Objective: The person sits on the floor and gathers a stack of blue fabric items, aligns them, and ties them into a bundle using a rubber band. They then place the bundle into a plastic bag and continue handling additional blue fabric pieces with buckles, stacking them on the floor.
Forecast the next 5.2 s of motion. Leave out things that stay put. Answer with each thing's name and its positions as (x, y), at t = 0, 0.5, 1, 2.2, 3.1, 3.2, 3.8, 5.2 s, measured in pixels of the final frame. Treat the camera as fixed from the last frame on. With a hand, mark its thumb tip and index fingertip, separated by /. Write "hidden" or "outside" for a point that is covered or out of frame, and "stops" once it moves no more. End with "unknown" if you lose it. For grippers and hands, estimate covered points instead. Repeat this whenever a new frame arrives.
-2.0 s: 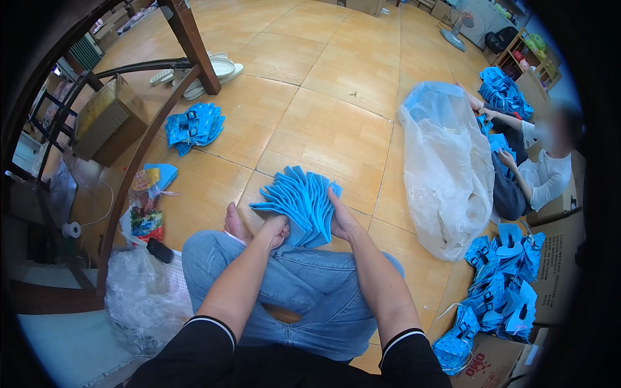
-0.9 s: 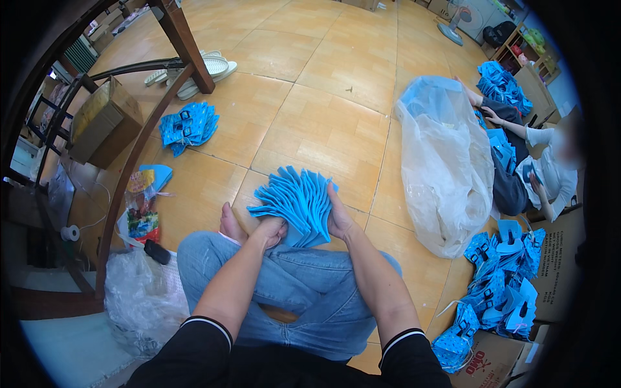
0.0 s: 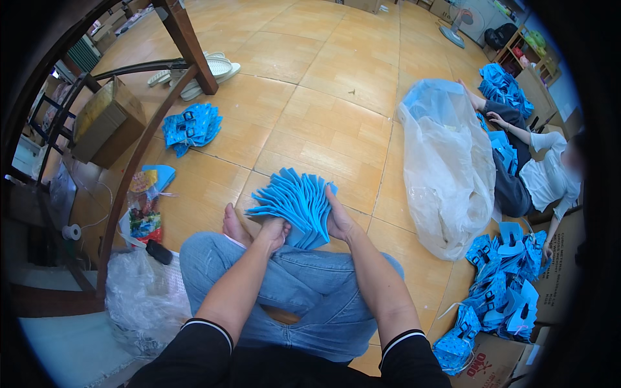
left hand: (289, 213)/(288, 211) (290, 210)/(289, 213) (292, 213)/(293, 214) (267, 204)/(262, 206) (273, 198)/(264, 197) (271, 197)/(260, 197) (268, 194)/(250, 194) (281, 173)/(287, 181)
right hand: (330, 185)/(305, 191) (330, 185)/(304, 191) (331, 185)/(307, 191) (333, 190)/(318, 198) (326, 199)/(318, 203) (325, 199)/(317, 204) (324, 200)/(321, 201) (340, 185)/(337, 181)

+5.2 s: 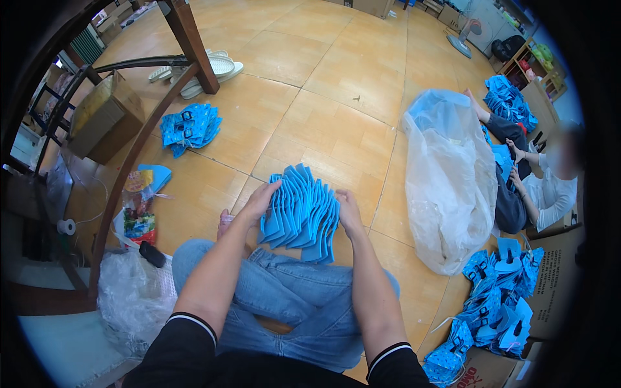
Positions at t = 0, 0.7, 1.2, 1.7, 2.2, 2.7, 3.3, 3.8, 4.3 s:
stack of blue fabric pieces: (300, 211) (293, 208) (293, 223) (293, 221) (299, 218) stops
left hand: (280, 180)/(285, 189) (285, 157)/(291, 161) (294, 181)/(295, 189) (277, 170)/(276, 178) (269, 202)/(268, 204) (260, 196)/(255, 197) (275, 197)/(281, 204) (251, 177)/(258, 182) (257, 176)/(262, 179)
right hand: (339, 195)/(337, 191) (310, 172)/(305, 170) (312, 190)/(304, 188) (329, 176)/(327, 172) (349, 214)/(344, 213) (350, 213)/(340, 217) (342, 207)/(330, 211) (350, 198)/(342, 202) (340, 193)/(331, 199)

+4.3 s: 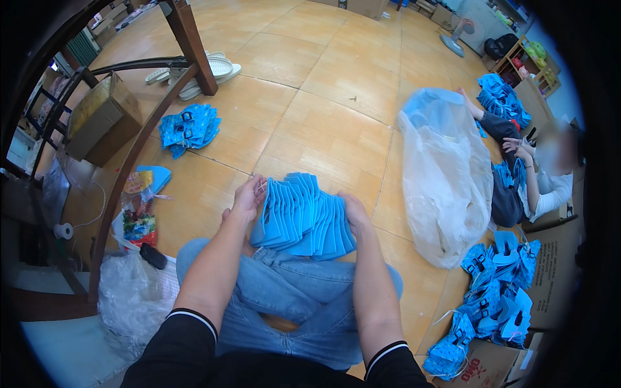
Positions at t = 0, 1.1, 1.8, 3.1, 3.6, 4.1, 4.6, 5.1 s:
stack of blue fabric pieces: (302, 216) (282, 251) (294, 282) (253, 332) (312, 328) (318, 327) (330, 321) (330, 318)
pale pink plastic string: (262, 184) (238, 204) (233, 221) (201, 276) (248, 293) (244, 290) (269, 297) (286, 280)
left hand: (257, 175)/(262, 178) (240, 229)/(252, 223) (235, 248)/(236, 237) (207, 292)/(210, 275) (250, 302)/(254, 293) (253, 309)/(258, 302) (283, 335)/(275, 307) (289, 302)/(290, 292)
right hand: (340, 191)/(331, 196) (331, 267)/(321, 266) (346, 303)/(333, 301) (361, 332)/(356, 344) (419, 339)/(402, 347) (406, 345)/(395, 341) (410, 335)/(398, 338) (413, 328)/(399, 329)

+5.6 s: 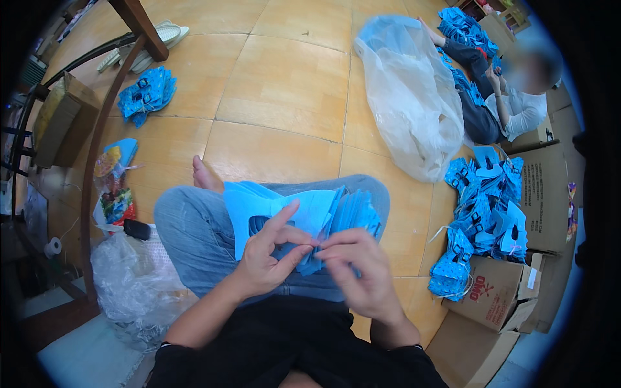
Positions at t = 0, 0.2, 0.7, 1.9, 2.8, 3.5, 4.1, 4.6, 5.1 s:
stack of blue fabric pieces: (301, 218) (296, 212) (327, 226) (332, 243) (318, 248) (286, 135) (276, 128) stops
pale pink plastic string: (318, 240) (308, 225) (265, 209) hidden hidden hidden hidden hidden hidden
left hand: (306, 247)/(310, 221) (300, 249)/(303, 230) (258, 215)/(262, 211) (285, 212)/(302, 215) (262, 211)/(272, 208) (239, 113)/(262, 116) (234, 132)/(241, 131) (249, 132)/(262, 133) (230, 131)/(242, 129)
right hand: (329, 262)/(325, 258) (281, 271)/(278, 260) (445, 241)/(437, 229) (367, 216)/(348, 215) (392, 253)/(383, 251) (340, 112)/(329, 120) (323, 116)/(307, 115) (280, 136)/(286, 145) (297, 122)/(296, 129)

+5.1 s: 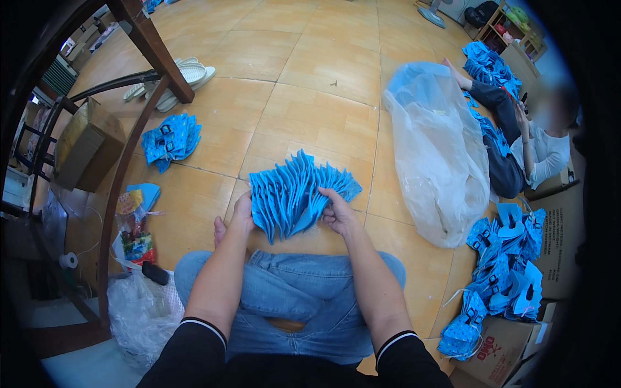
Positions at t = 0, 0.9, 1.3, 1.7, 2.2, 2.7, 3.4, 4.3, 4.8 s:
pale pink plastic string: hidden (238, 176) (238, 176) (238, 176) (267, 179) (298, 183) hidden (252, 198) (259, 199)
left hand: (254, 188)/(267, 186) (238, 179)/(242, 182) (254, 181)/(263, 178) (239, 179)/(238, 179) (291, 189)/(263, 169) (285, 189)/(268, 185) (273, 188)/(260, 186) (251, 202)/(249, 203) (260, 187)/(261, 191)
right hand: (321, 189)/(320, 196) (335, 173)/(341, 176) (329, 175)/(324, 177) (303, 187)/(322, 175) (289, 195)/(320, 183) (311, 184)/(326, 175) (321, 179)/(321, 181) (326, 191)/(331, 201) (332, 199)/(332, 203)

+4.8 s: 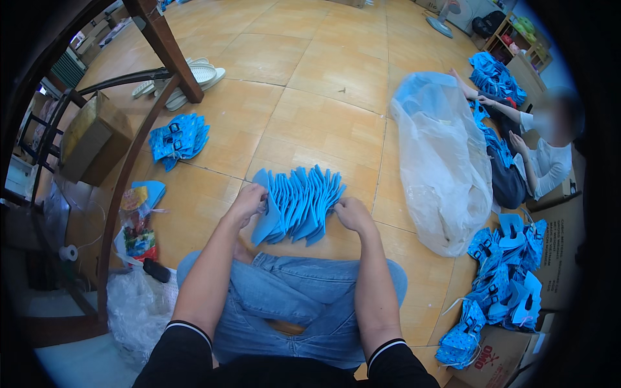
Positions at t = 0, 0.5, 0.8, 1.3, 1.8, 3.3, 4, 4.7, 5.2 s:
stack of blue fabric pieces: (296, 204) (302, 199) (304, 197) (302, 194) (296, 193) (297, 180) stops
pale pink plastic string: (265, 202) (268, 197) (270, 195) (274, 190) (291, 175) (295, 188) (304, 201) (301, 212) (303, 210)
left hand: (266, 190)/(267, 194) (271, 189)/(273, 189) (272, 192)/(278, 185) (279, 190)/(274, 191) (283, 189)/(287, 185) (303, 192)/(301, 193) (302, 200)/(301, 199) (302, 196)/(300, 194) (302, 195)/(300, 194)
right hand: (337, 205)/(337, 209) (332, 194)/(333, 202) (329, 197)/(328, 205) (325, 192)/(330, 197) (314, 198)/(321, 199) (311, 188)/(309, 189) (308, 204)/(309, 206) (309, 194)/(311, 194) (306, 195)/(307, 193)

